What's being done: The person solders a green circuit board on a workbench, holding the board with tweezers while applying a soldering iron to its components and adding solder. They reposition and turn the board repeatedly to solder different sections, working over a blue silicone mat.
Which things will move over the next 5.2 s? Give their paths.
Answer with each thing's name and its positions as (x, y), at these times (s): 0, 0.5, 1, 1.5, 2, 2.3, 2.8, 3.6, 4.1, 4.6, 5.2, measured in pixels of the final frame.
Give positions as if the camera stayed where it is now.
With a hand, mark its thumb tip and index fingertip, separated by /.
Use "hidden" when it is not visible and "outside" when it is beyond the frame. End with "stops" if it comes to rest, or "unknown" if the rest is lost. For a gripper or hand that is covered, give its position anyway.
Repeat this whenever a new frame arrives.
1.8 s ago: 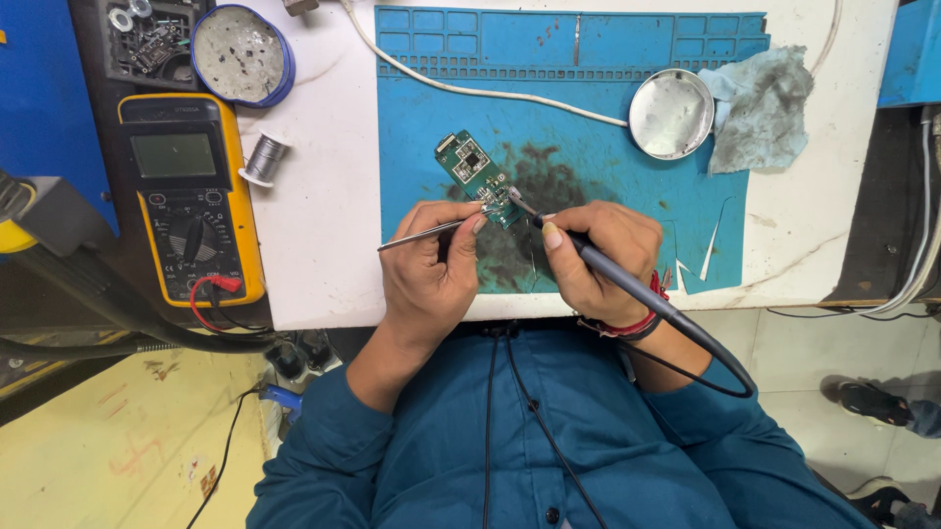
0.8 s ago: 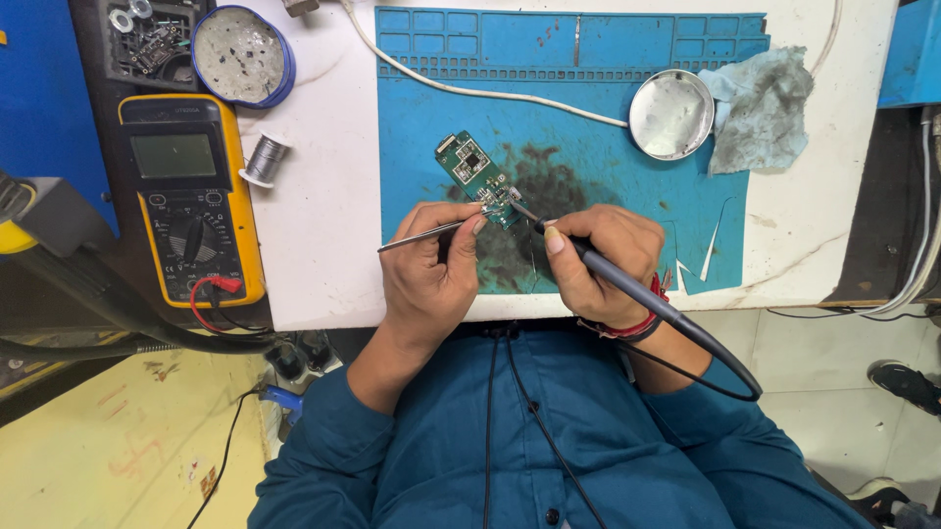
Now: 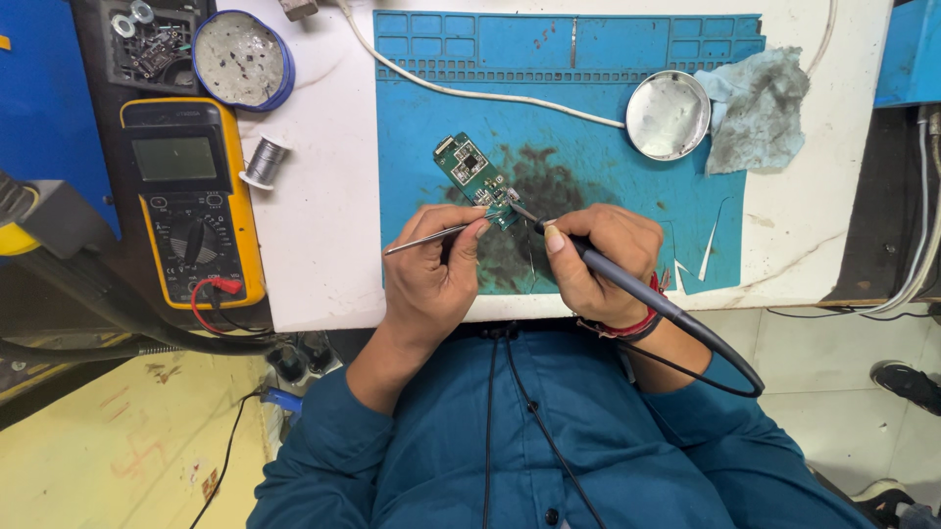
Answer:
right hand: (551, 228)/(560, 233) (551, 227)/(559, 234) (563, 212)/(574, 200) (556, 217)/(559, 219) stops

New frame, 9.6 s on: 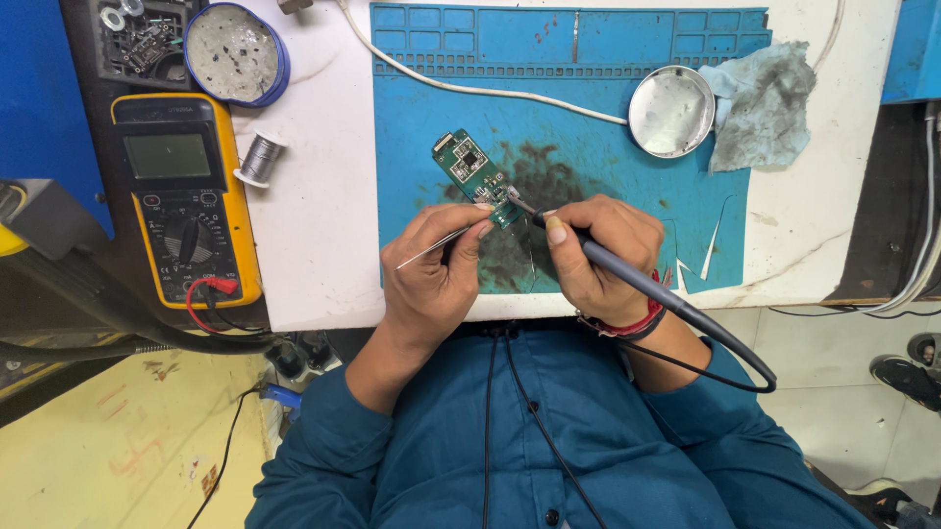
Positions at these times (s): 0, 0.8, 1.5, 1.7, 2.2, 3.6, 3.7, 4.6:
right hand: (551, 218)/(556, 221) (553, 216)/(558, 220) (553, 214)/(558, 221) (550, 213)/(573, 197) (552, 217)/(563, 215) (551, 214)/(560, 220) stops

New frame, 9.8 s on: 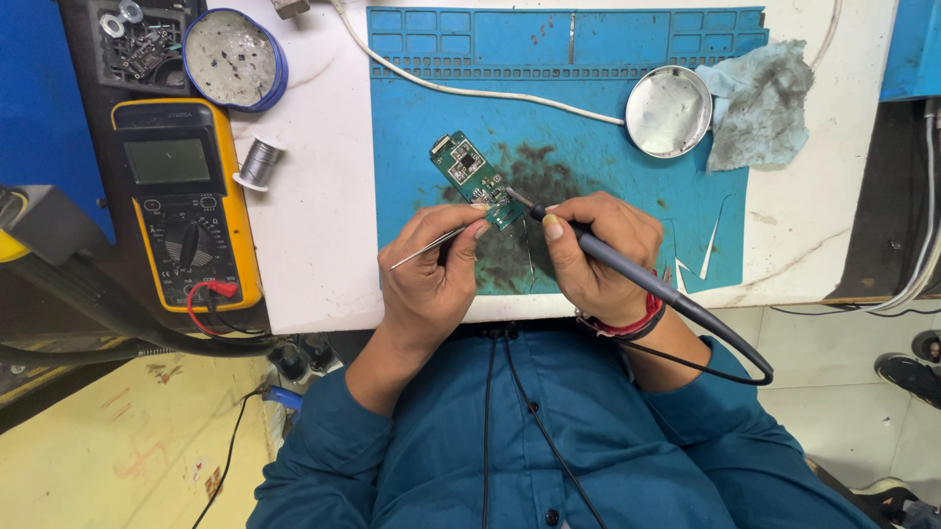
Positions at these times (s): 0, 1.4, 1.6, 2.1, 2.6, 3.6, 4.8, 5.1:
green circuit board: (475, 179) (476, 179) (476, 179) (479, 186) (488, 200) (470, 210) (449, 203) (449, 203)
metal tweezers: (437, 241) (437, 240) (437, 240) (423, 243) (436, 278) (385, 230) (424, 228) (425, 228)
soldering iron: (607, 257) (608, 257) (609, 257) (619, 261) (637, 259) (536, 243) (585, 266) (585, 266)
left hand: (482, 222)/(480, 208) (484, 221)/(481, 207) (482, 221)/(480, 207) (473, 224)/(468, 211) (463, 257)/(458, 246) (444, 211)/(434, 195) (472, 211)/(470, 201) (472, 210)/(470, 200)
right hand: (546, 214)/(557, 216) (551, 213)/(561, 218) (552, 213)/(560, 217) (563, 213)/(571, 212) (585, 213)/(597, 204) (513, 224)/(510, 183) (531, 224)/(540, 223) (529, 227)/(538, 225)

